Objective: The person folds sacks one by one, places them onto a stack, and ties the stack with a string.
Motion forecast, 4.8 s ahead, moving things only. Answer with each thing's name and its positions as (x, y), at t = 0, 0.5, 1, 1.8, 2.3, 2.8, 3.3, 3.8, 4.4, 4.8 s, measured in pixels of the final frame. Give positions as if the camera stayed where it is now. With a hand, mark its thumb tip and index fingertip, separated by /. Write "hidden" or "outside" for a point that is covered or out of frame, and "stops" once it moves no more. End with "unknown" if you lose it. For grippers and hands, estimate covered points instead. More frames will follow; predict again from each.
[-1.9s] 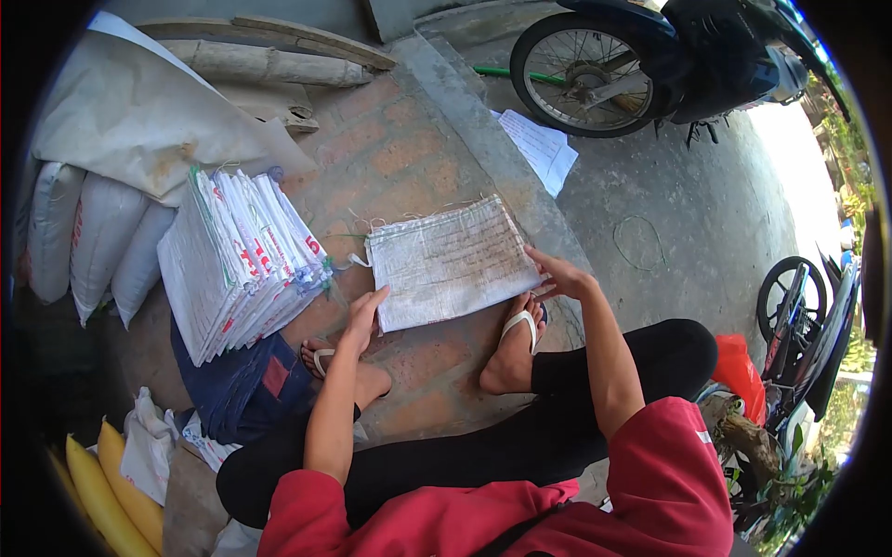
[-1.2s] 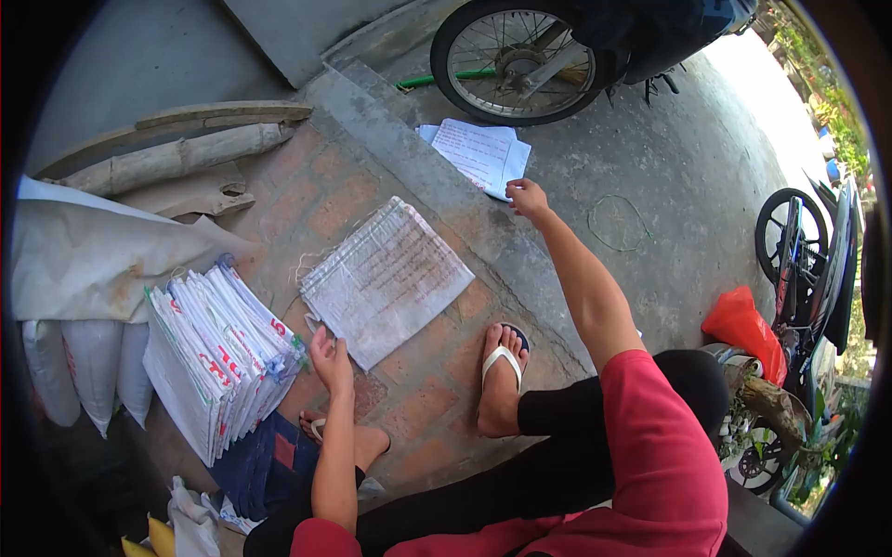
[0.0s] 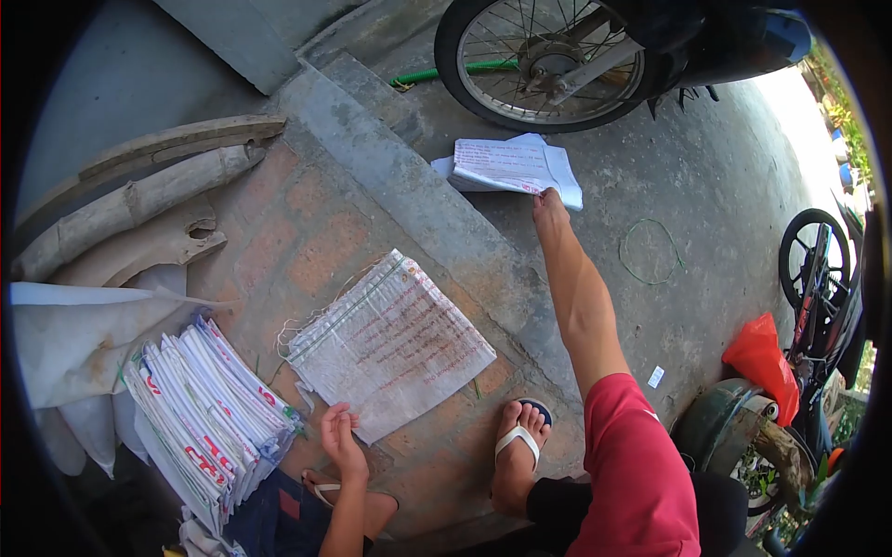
stained folded woven sack: (392, 345) (392, 345) (393, 328) (390, 336) (388, 344) (291, 371) (106, 448) (154, 449) (151, 460) (163, 462)
white sack with red 551F print: (513, 167) (599, 173) (602, 396) (575, 403) (570, 316) (517, 374) stops
left hand: (342, 415)/(341, 405) (402, 413)/(407, 397) (360, 402)/(336, 404) (352, 409)/(348, 399) (365, 417)/(368, 414) (245, 472)/(236, 453) (157, 536)/(153, 519) (181, 514)/(177, 495) (169, 521)/(186, 519) (179, 536)/(204, 545)
right hand: (547, 188)/(550, 190) (649, 137)/(634, 128) (713, 332)/(692, 329) (653, 341)/(635, 345) (643, 332)/(632, 322) (552, 394)/(559, 370) (538, 386)/(544, 366) stops

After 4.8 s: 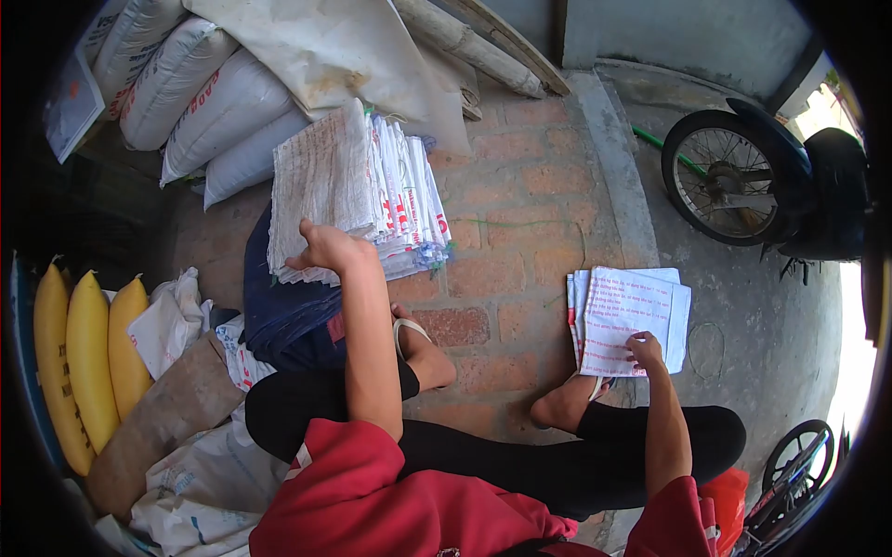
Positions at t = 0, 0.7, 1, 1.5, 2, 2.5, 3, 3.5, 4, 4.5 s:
white sack with red 551F print: (629, 320) (630, 317) (605, 296) (582, 284) (558, 311) (567, 300) outside (605, 199) (605, 257) (607, 261)
left hand: (306, 220)/(291, 260) (587, 335)/(578, 324) (556, 290)/(553, 289) (526, 286)/(535, 297) (541, 294)/(532, 288) (553, 239)/(548, 230) unknown
right hand: (630, 341)/(636, 337) (659, 338)/(665, 344) (637, 323)/(650, 309) (693, 296)/(654, 285) (607, 330)/(606, 321) (638, 253)/(633, 240) unknown

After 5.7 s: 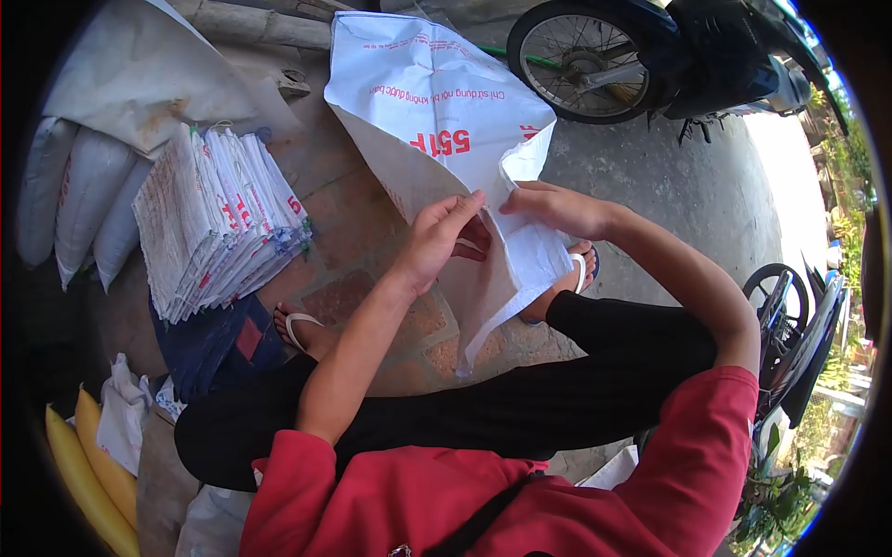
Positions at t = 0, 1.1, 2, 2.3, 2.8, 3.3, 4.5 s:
white sack with red 551F print: (453, 146) (463, 125) (439, 162) (421, 326) (364, 99) (428, 134) (491, 99)
left hand: (477, 196)/(488, 219) (392, 221)/(433, 221) (316, 306)/(367, 274) (338, 455)/(377, 441) (113, 216)/(97, 203) (184, 186)/(167, 187) (266, 104)/(253, 107)
right hand: (503, 213)/(490, 211) (548, 166)/(517, 165) (521, 125)/(509, 34) (482, 208)/(424, 160) (564, 55)/(569, 35) (640, 118)/(640, 114) (682, 127)/(685, 134)

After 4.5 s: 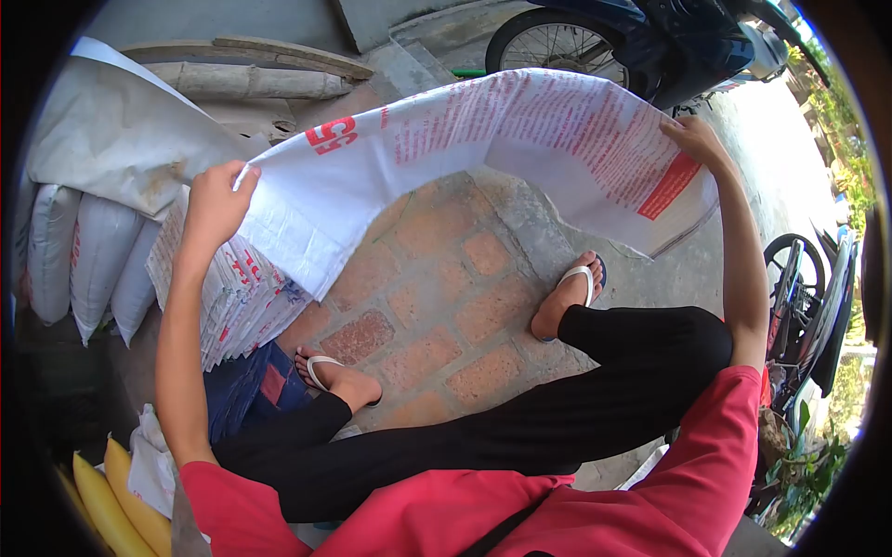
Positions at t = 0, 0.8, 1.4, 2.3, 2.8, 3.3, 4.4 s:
white sack with red 551F print: (467, 132) (471, 190) (501, 261) (471, 224) (459, 209) (458, 208) (452, 217)
left hand: (256, 168)/(245, 171) (546, 250)/(539, 220) (459, 213)/(464, 209) (440, 157)/(426, 144) (424, 182)/(420, 158) (444, 190)/(436, 189) (435, 193)/(432, 187)
right hand: (663, 122)/(669, 127) (503, 176)/(482, 184) (517, 247)/(499, 232) (509, 323)/(519, 307) (465, 149)/(465, 141) (473, 160)/(468, 152) (461, 178)/(448, 171)

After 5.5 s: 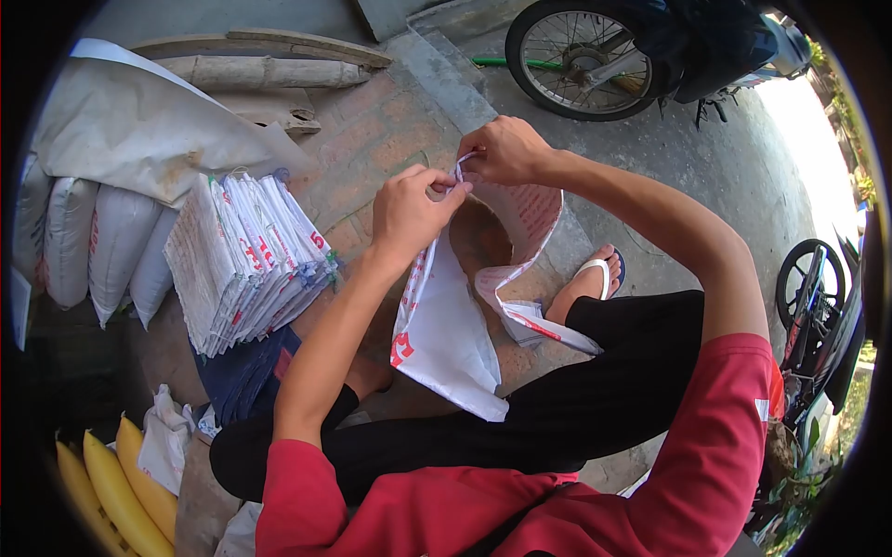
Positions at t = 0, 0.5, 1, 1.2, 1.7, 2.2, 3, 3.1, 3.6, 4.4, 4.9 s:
white sack with red 551F print: (446, 258) (450, 217) (448, 218) (446, 219) (443, 219) (439, 218) (426, 224) (433, 245) (434, 260) (407, 245) (402, 174)
left hand: (459, 188)/(449, 186) (439, 185)/(434, 179) (439, 175)/(440, 166) (440, 179)/(441, 174) (440, 170)/(439, 161) (440, 180)/(437, 171) (333, 142)/(339, 134) (310, 150)/(318, 140) (340, 157)/(338, 130) (271, 161)/(283, 156) (250, 188)/(249, 201)
right hand: (476, 165)/(467, 159) (471, 170)/(466, 161) (465, 166)/(460, 158) (469, 166)/(462, 158) (467, 163)/(463, 152) (455, 179)/(451, 156) (474, 205)/(466, 161) (466, 234)/(461, 185) (479, 232)/(462, 199) (483, 283)/(488, 256) (534, 138)/(518, 117)

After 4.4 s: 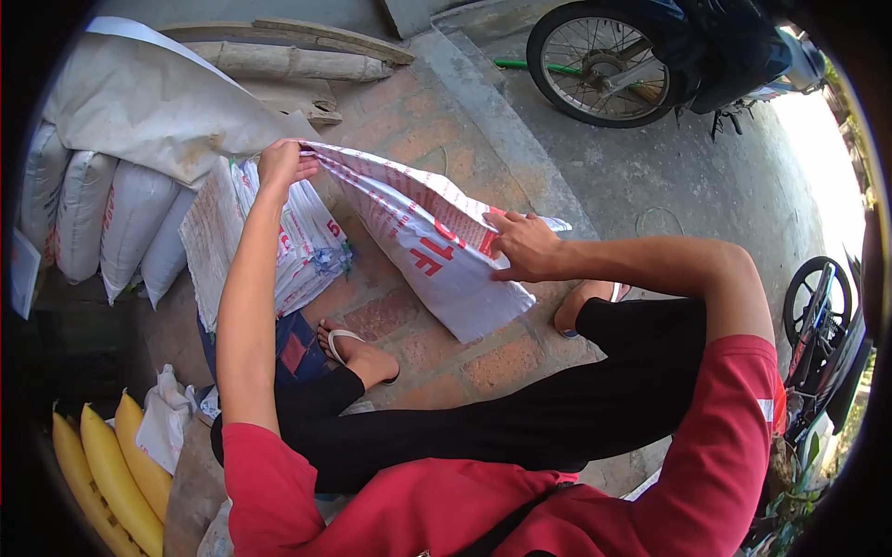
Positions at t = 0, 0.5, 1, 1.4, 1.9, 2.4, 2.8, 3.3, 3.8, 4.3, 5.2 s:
white sack with red 551F print: (425, 234) (425, 162) (440, 169) (445, 176) (451, 175) (454, 181) (460, 200) (496, 181) (497, 192) (493, 191) (454, 247)
left hand: (295, 145)/(307, 141) (273, 170)/(271, 182) (334, 197)/(326, 190) (329, 184)/(318, 186) (340, 181)/(337, 171) (315, 183)/(314, 178) (417, 204)/(411, 151) (465, 162)/(456, 144) (463, 148)/(452, 141) (450, 116)/(441, 113) (415, 261)/(412, 261)
right hand: (497, 275)/(504, 249) (554, 135)/(539, 114) (566, 124)/(563, 110) (552, 121)/(551, 110) (531, 139)/(536, 129) (557, 142)/(574, 134) (555, 162)/(571, 155) (524, 172)/(521, 139) (488, 150)/(489, 143) (455, 107)/(465, 116) (514, 329)/(492, 315)

